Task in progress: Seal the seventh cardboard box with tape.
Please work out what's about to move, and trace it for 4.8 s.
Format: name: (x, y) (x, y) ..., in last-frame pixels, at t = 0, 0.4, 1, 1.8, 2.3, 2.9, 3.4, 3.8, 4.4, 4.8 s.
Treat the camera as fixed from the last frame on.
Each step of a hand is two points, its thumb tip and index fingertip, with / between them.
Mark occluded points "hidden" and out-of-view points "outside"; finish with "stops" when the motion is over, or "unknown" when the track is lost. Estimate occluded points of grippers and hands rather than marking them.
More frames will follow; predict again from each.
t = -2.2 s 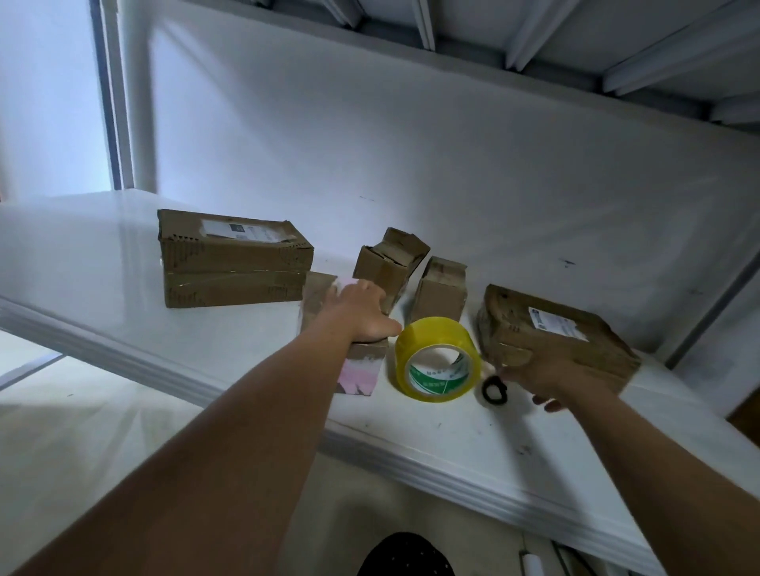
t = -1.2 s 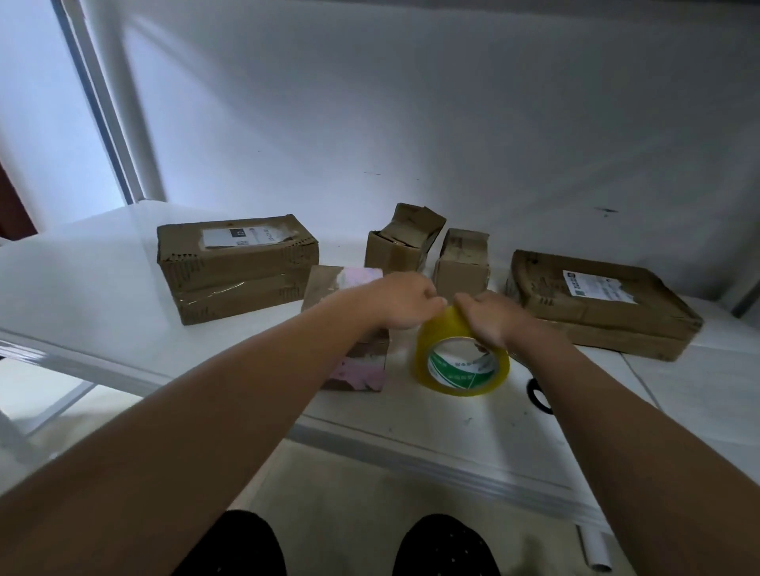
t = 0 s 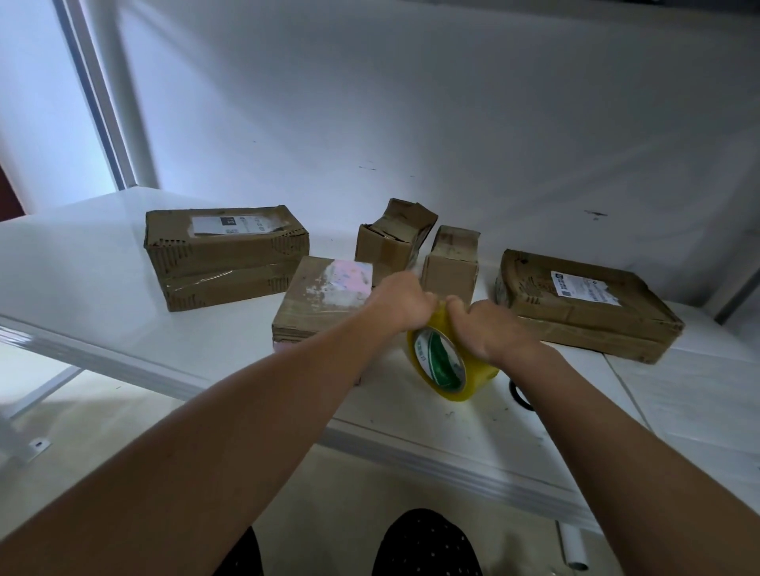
cardboard box with pink label: (323, 314) (323, 314) (323, 325) (345, 312) (347, 303) (316, 300) (310, 196) (343, 262) (334, 271) (323, 259)
yellow tape roll: (449, 355) (417, 349) (436, 338) (426, 336) (430, 332) (460, 330) (453, 312) (442, 314) (424, 302) (444, 306)
left hand: (432, 293)/(418, 308) (412, 259)/(411, 262) (377, 319)/(321, 268) (340, 273)/(330, 298) (379, 300)/(351, 279) (312, 285)/(305, 306) (333, 271)/(252, 172) (357, 295)/(329, 197) (376, 249)/(348, 216) (339, 224)/(349, 221)
right hand: (449, 294)/(454, 315) (409, 291)/(410, 299) (425, 282)/(420, 285) (406, 277)/(405, 295) (406, 275)/(405, 288) (436, 273)/(431, 280) (441, 255)/(439, 264) (424, 253)/(424, 274) (407, 240)/(402, 248) (426, 241)/(411, 251)

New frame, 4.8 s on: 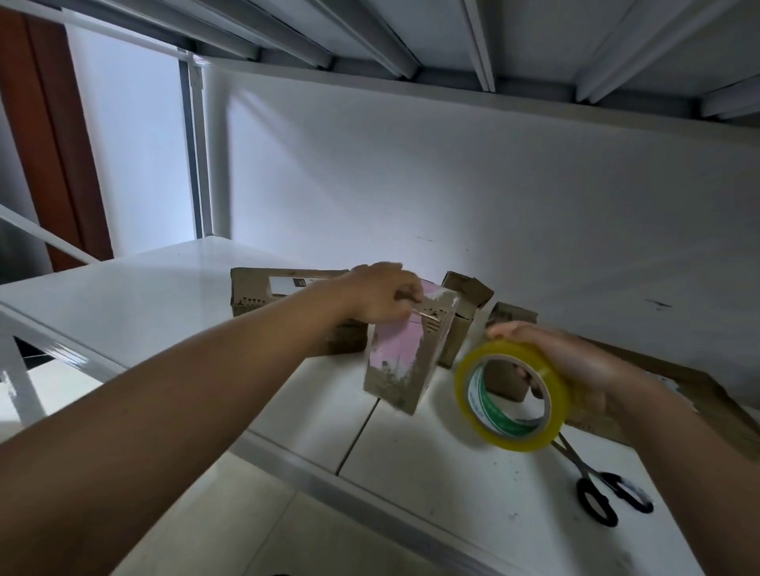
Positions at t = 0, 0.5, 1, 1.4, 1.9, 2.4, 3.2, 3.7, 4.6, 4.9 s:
cardboard box with pink label: (408, 346) (404, 349) (403, 345) (401, 345) (407, 349) (417, 353) (402, 347) (396, 413) (408, 405) (417, 408)
yellow tape roll: (512, 395) (499, 353) (490, 331) (485, 331) (479, 346) (465, 395) (457, 397) (426, 354) (519, 460) (514, 462)
left hand: (412, 304)/(420, 300) (454, 279)/(443, 292) (413, 275)/(397, 284) (403, 286)/(391, 292) (405, 290)/(395, 279) (435, 296)/(406, 278) (435, 318)/(406, 299) (364, 344)/(369, 367) (373, 329)/(355, 350) (409, 355)/(412, 333)
right hand: (499, 331)/(483, 338) (493, 298)/(481, 288) (451, 272)/(463, 290) (441, 275)/(455, 291) (438, 286)/(451, 311) (443, 316)/(445, 342) (454, 337)/(452, 356) (432, 297)/(421, 326) (469, 389)/(483, 413) (467, 387)/(470, 404)

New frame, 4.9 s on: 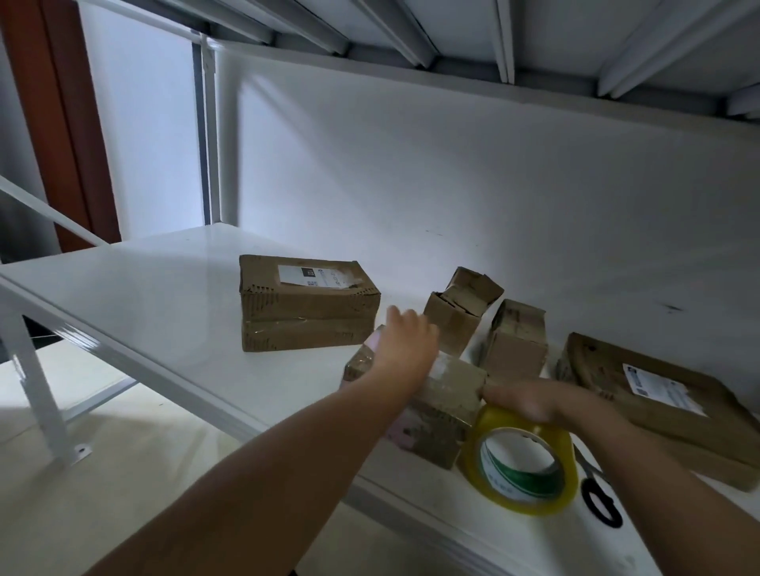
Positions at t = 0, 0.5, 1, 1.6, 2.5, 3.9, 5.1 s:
cardboard box with pink label: (423, 401) (402, 387) (409, 365) (413, 362) (436, 359) (432, 351) (432, 416)
yellow tape roll: (520, 460) (518, 428) (438, 278) (451, 287) (501, 307) (452, 425) (460, 362)
left hand: (417, 348)/(420, 326) (365, 336)/(351, 368) (381, 297)/(391, 307) (439, 329)/(372, 273) (463, 352)/(415, 289) (452, 339)/(414, 271) (393, 336)/(378, 317)
right hand: (475, 382)/(477, 400) (474, 367)/(484, 391) (427, 207)/(432, 246) (422, 214)/(434, 253) (454, 246)/(473, 271) (434, 350)/(440, 370) (464, 300)/(453, 335)

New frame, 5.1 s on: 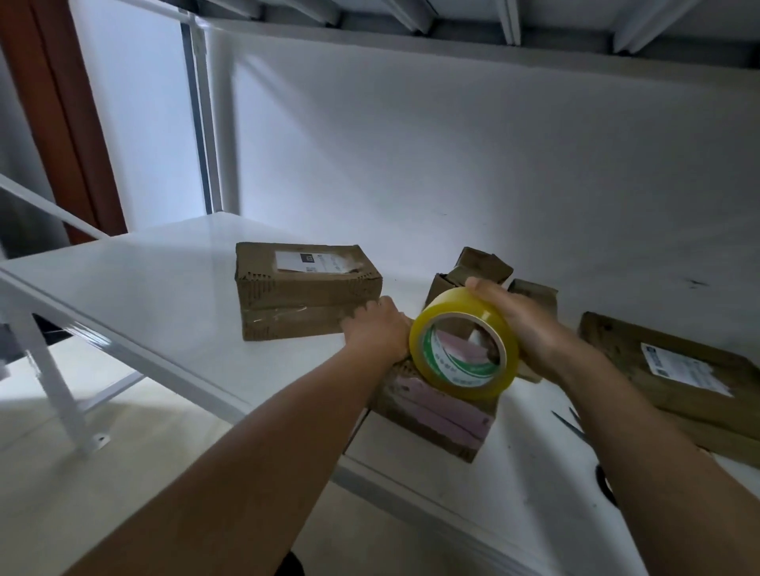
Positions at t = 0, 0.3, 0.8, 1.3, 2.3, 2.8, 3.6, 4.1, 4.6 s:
cardboard box with pink label: (437, 401) (437, 402) (434, 391) (443, 387) (406, 352) (404, 352) (395, 328) (396, 327) (393, 333)
yellow tape roll: (463, 346) (462, 344) (510, 372) (543, 462) (465, 282) (413, 256) (454, 374) (443, 368) (446, 376)
left hand: (395, 320)/(380, 301) (398, 323)/(378, 301) (387, 323)/(377, 296) (437, 341)/(442, 295) (373, 276)/(383, 291) (445, 336)/(384, 250) (367, 211)/(357, 201) (363, 263)/(358, 233) (446, 306)/(400, 245)
right hand: (466, 280)/(455, 318) (471, 279)/(472, 332) (470, 293)/(476, 335) (489, 385)/(505, 399) (447, 206)/(444, 248) (399, 188)/(402, 229) (422, 307)/(431, 329) (410, 307)/(421, 328) (421, 315)/(425, 334)

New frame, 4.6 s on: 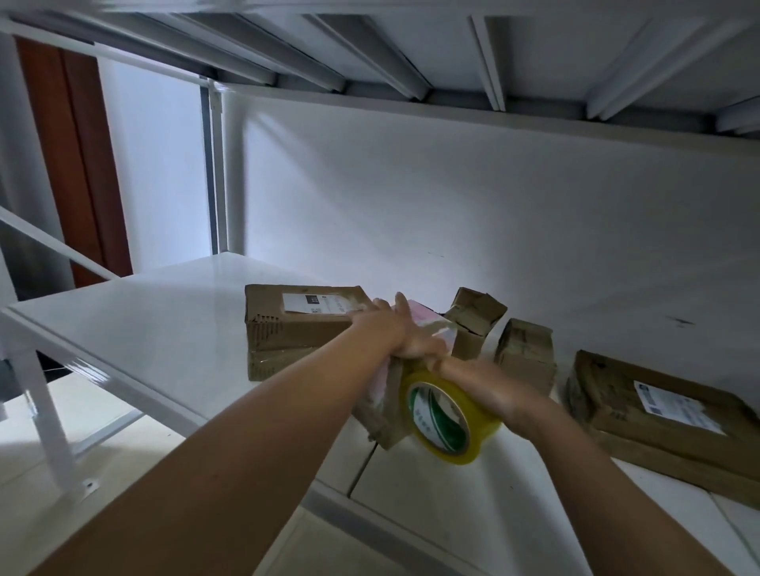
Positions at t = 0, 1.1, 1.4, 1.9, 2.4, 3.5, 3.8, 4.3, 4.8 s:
cardboard box with pink label: (398, 374) (393, 379) (413, 425) (411, 441) (417, 432) (436, 430) stops
yellow tape roll: (449, 416) (454, 467) (476, 418) (407, 383) (513, 495) (556, 469) (550, 472) stops
black-handled scissors: (612, 517) (612, 517) (612, 517) (612, 517) (612, 517) (612, 517) (612, 517) (617, 516) (600, 451)
left hand: (446, 347)/(402, 289) (427, 339)/(395, 344) (406, 364)/(391, 403) (387, 350)/(371, 354) (383, 350)/(368, 352) (515, 403)/(482, 389) (525, 424)/(485, 391) (526, 424)/(477, 397) (525, 425)/(475, 392)
right hand: (424, 357)/(427, 374) (429, 369)/(427, 394) (462, 334)/(460, 369) (443, 333)/(438, 373) (477, 432)/(492, 462) (509, 393)/(534, 420) (629, 487)/(626, 491) (624, 522)/(637, 513) (639, 415)/(564, 420)

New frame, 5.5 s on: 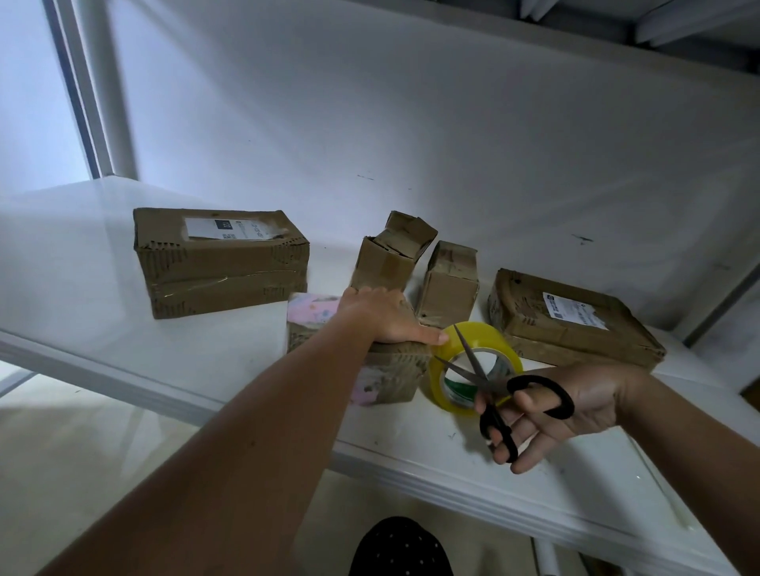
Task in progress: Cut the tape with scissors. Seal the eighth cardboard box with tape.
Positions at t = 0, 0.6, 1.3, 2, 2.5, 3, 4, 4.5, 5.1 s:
cardboard box with pink label: (366, 352) (368, 352) (365, 352) (363, 351) (363, 351) (364, 351) (350, 350) stops
yellow tape roll: (474, 367) (474, 367) (474, 367) (474, 367) (474, 367) (474, 367) (493, 399) (501, 405) (500, 413)
black-handled scissors: (494, 392) (467, 386) (446, 376) (477, 363) (461, 367) (515, 350) (582, 385) (560, 414) (560, 414)
left hand: (447, 334)/(399, 306) (446, 334)/(400, 303) (416, 304)/(396, 310) (423, 304)/(399, 315) (419, 303)/(400, 319) (441, 323)/(404, 317) (513, 367)/(515, 324) (507, 336)/(498, 340) (506, 349)/(503, 351)
right hand: (524, 409)/(475, 419) (464, 392)/(448, 421) (424, 354)/(436, 401) (469, 330)/(462, 387) (439, 350)/(445, 381) (537, 319)/(478, 371) (542, 373)/(581, 397) (514, 340)/(502, 345) (504, 341)/(483, 352)

